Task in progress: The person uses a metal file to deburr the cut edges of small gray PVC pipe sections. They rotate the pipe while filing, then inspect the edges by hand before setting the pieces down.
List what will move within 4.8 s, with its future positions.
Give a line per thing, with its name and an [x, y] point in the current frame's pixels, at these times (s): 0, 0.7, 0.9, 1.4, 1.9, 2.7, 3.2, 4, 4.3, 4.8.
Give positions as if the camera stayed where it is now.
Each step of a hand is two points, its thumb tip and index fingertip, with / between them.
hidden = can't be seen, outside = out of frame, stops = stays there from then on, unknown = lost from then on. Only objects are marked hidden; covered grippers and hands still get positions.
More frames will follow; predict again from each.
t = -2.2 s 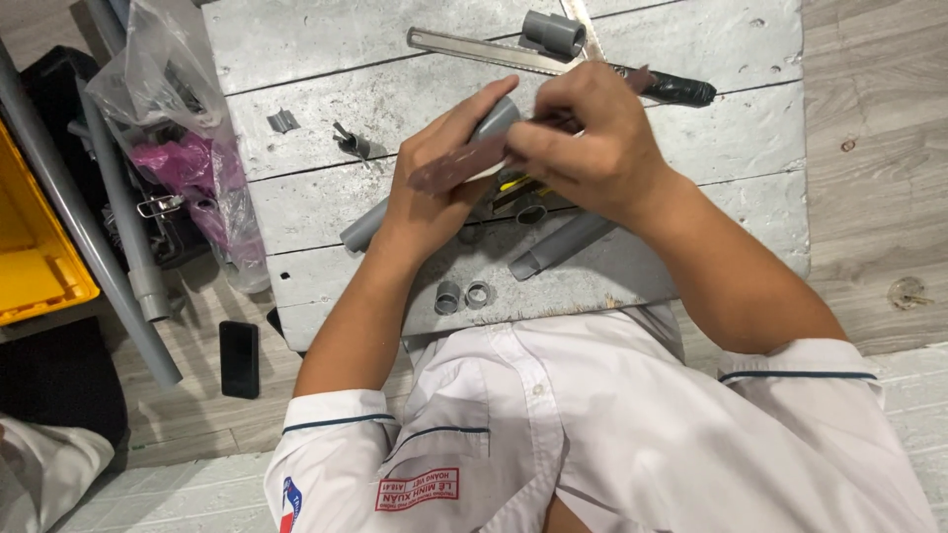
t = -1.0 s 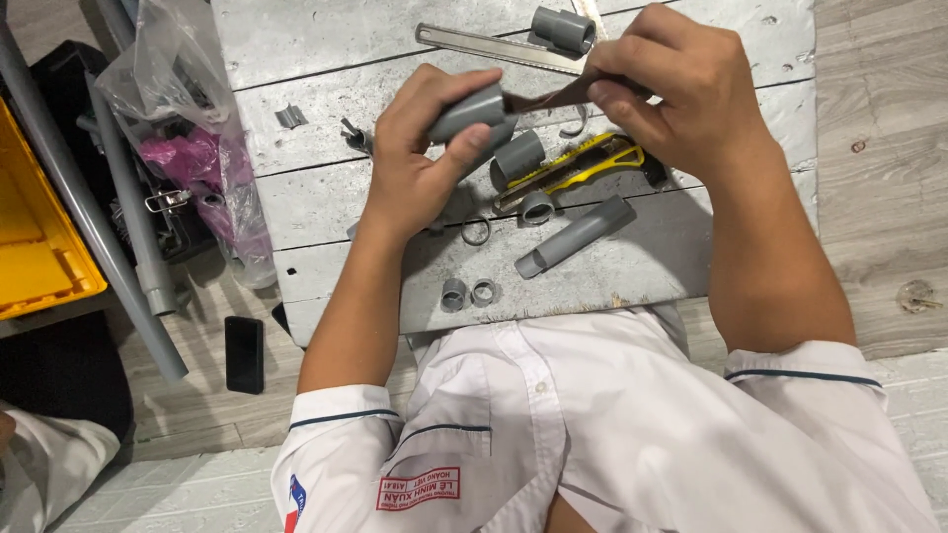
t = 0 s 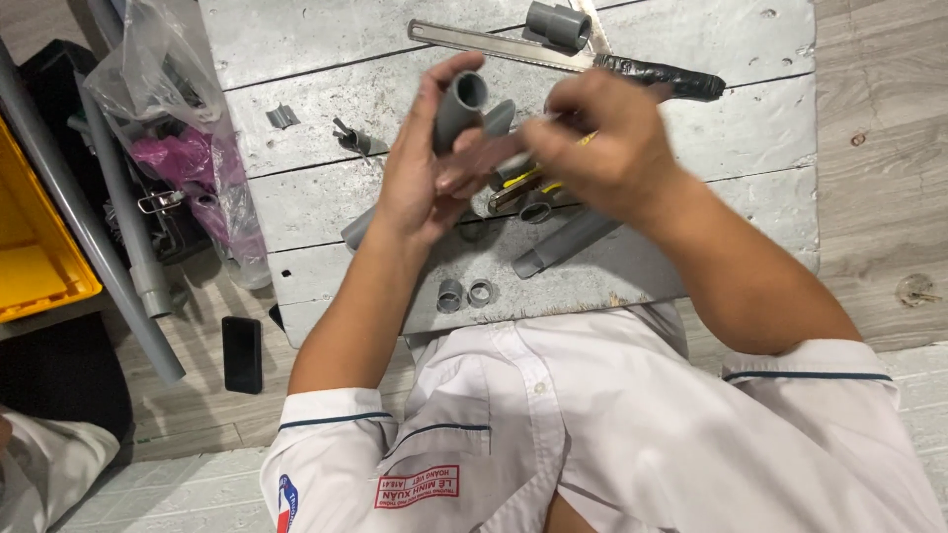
short gray PVC pipe section: [459, 113] [479, 123] [495, 139] [488, 151] [488, 153] [491, 135] [479, 137] [497, 118] [494, 133] [495, 148]
folded reddish-brown sandpaper: [504, 148] [603, 51] [581, 85] [537, 146] [550, 118] [525, 145] [521, 141] [518, 139] [507, 136] [505, 123]
left hand: [425, 78]/[478, 63] [457, 107]/[501, 79] [496, 144]/[524, 114] [489, 170]/[512, 130] [492, 163]/[516, 130] [506, 148]/[519, 97] [484, 143]/[505, 119] [488, 120]/[500, 70] [476, 133]/[516, 95] [482, 127]/[517, 100]
right hand: [531, 124]/[550, 115] [605, 54]/[610, 45] [593, 105]/[593, 88] [553, 133]/[565, 126] [550, 86]/[563, 96] [565, 104]/[545, 111] [550, 119]/[540, 118] [542, 107]/[538, 116] [540, 114]/[531, 123] [532, 111]/[528, 115]

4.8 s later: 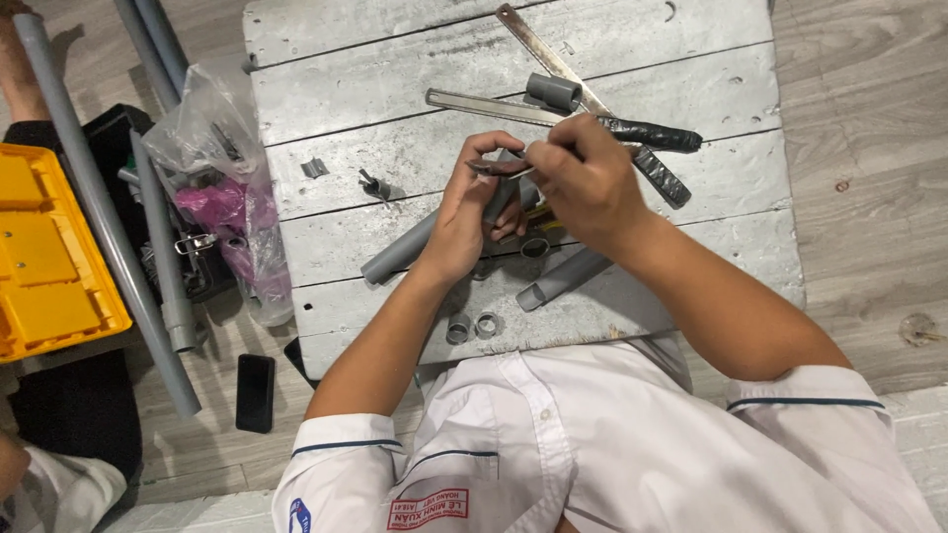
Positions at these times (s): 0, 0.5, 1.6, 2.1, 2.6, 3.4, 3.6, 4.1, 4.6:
short gray PVC pipe section: [502, 188] [486, 180] [460, 159] [499, 175] [465, 165] [505, 193] [505, 190] [446, 128] [468, 151]
folded reddish-brown sandpaper: [511, 167] [553, 114] [557, 135] [546, 146] [548, 132] [683, 165] [691, 156] [620, 95] [603, 118]
left hand: [491, 170]/[521, 148] [475, 161]/[504, 144] [475, 169]/[488, 124] [514, 198]/[512, 146] [480, 178]/[489, 133] [529, 200]/[527, 167] [526, 193]/[527, 169] [456, 144]/[425, 81] [469, 158]/[449, 116]
right hand: [535, 157]/[531, 160] [579, 115]/[579, 111] [570, 148]/[568, 123] [559, 159]/[559, 133] [577, 132]/[573, 124] [544, 181]/[548, 169] [543, 170]/[549, 162] [638, 97]/[638, 91] [588, 117]/[595, 105]

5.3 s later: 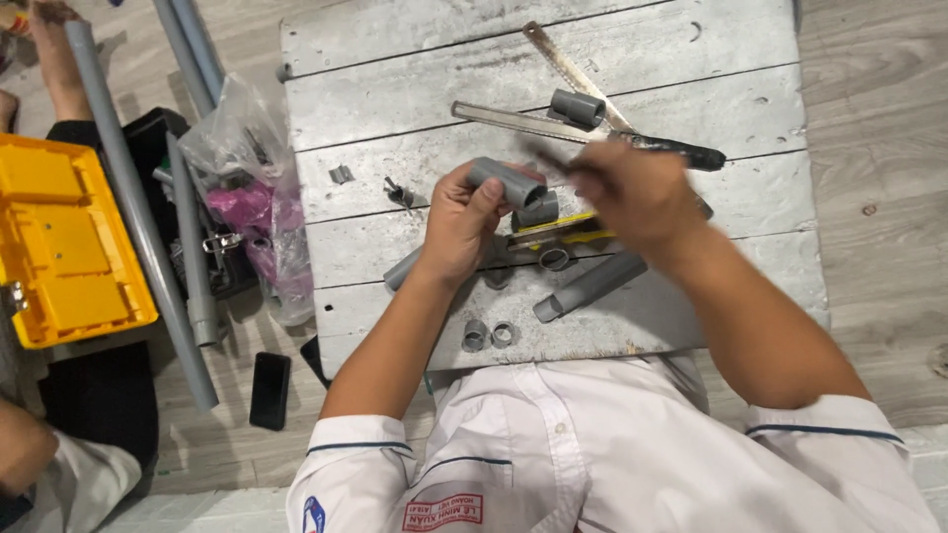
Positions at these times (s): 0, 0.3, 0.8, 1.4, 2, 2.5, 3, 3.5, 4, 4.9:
short gray PVC pipe section: [505, 182] [508, 182] [519, 211] [509, 197] [505, 200] [483, 185] [468, 178] [510, 200] [489, 192] hidden
folded reddish-brown sandpaper: [560, 163] [553, 188] [550, 172] [499, 191] [505, 161] [560, 137] [562, 156] [562, 189] [544, 212] [507, 176]
yellow utility knife: [570, 232] [570, 232] [570, 232] [570, 232] [570, 232] [570, 232] [570, 232] [556, 256] [535, 283] [535, 283]
gray PVC pipe with notched end: [591, 286] [591, 286] [591, 286] [591, 286] [591, 286] [591, 286] [591, 286] [580, 303] [599, 344] [599, 344]
left hand: [499, 175]/[513, 186] [520, 188]/[466, 157] [506, 186]/[536, 161] [495, 173]/[526, 161] [489, 168]/[514, 161] [470, 151]/[490, 156] [461, 156]/[465, 153] [554, 207]/[508, 187] [547, 207]/[488, 178] [466, 159]/[496, 184]
right hand: [576, 173]/[584, 162] [569, 193]/[580, 187] [572, 184]/[574, 177] [520, 197]/[525, 198] [529, 179]/[536, 178] [547, 145]/[564, 155] [561, 163]/[583, 162] [559, 161]/[564, 171] [533, 210]/[535, 206] [502, 234]/[473, 205]

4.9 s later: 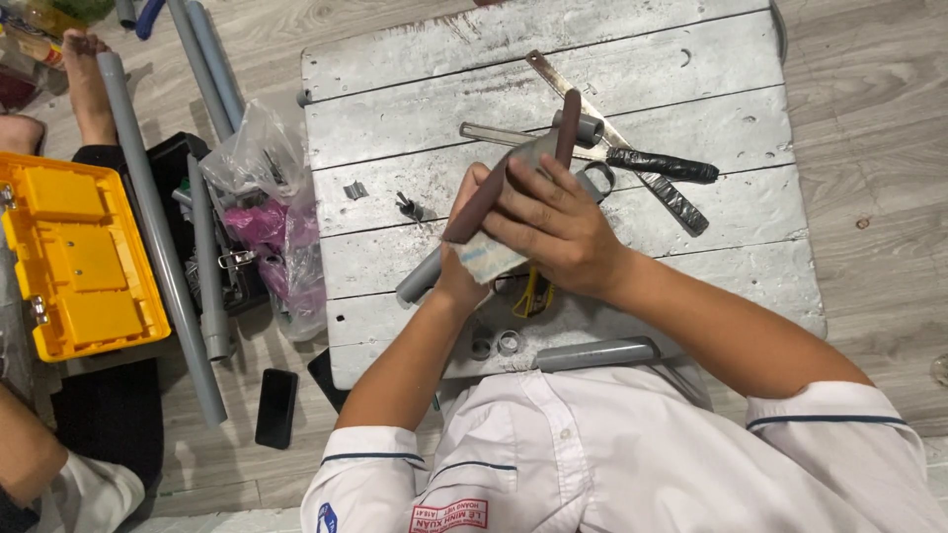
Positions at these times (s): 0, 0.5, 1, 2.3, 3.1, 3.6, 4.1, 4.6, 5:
short gray PVC pipe section: hidden hidden hidden [521, 189] [537, 179] [547, 171] [534, 195] [532, 192] [531, 186]
folded reddish-brown sandpaper: [508, 192] [511, 182] [498, 200] [581, 177] [552, 160] [620, 108] [568, 151] [551, 142] [559, 128]
left hand: [470, 177]/[499, 200] [471, 187]/[493, 201] [462, 182]/[483, 199] [507, 183]/[515, 189] [561, 225]/[550, 225] [552, 227]/[555, 170] [534, 222]/[550, 190] [523, 210]/[552, 234] [524, 212]/[541, 232]
right hand: [505, 246]/[477, 219] [514, 248]/[475, 220] [511, 263]/[468, 237] [595, 162]/[590, 181] [551, 220]/[564, 214] [607, 160]/[606, 144] [571, 183]/[580, 184] [555, 181]/[566, 192] [561, 161]/[572, 165]

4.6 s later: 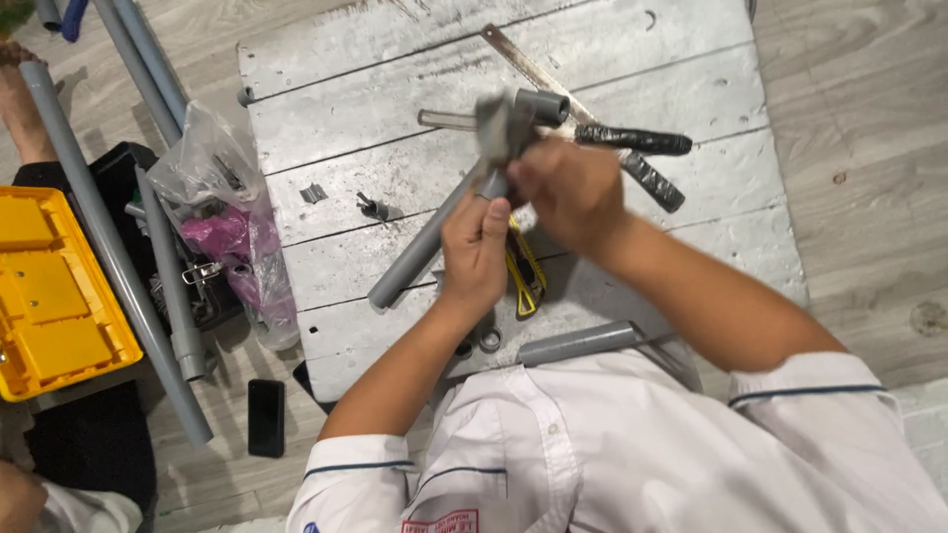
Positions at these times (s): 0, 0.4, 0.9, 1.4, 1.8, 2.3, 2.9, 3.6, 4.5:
short gray PVC pipe section: [493, 181] [492, 173] [480, 178] [475, 185] [484, 167] [476, 180] [490, 163] [492, 160] [505, 163]
folded reddish-brown sandpaper: [507, 127] [514, 112] [498, 134] [492, 148] [510, 121] [504, 141] [498, 165] [492, 179] [509, 175]
left hand: [486, 201]/[518, 223] [487, 203]/[508, 220] [478, 201]/[509, 206] [472, 202]/[498, 221] [473, 199]/[503, 214] [458, 215]/[483, 191] [475, 220]/[501, 176] [454, 189]/[524, 162] [488, 211]/[496, 156]
right hand: [515, 168]/[528, 178] [519, 147]/[531, 150] [512, 169]/[486, 158] [491, 180]/[466, 173] [507, 139]/[487, 138] [502, 157]/[481, 162] [499, 179]/[481, 183] [483, 190]/[486, 199] [510, 188]/[485, 187]

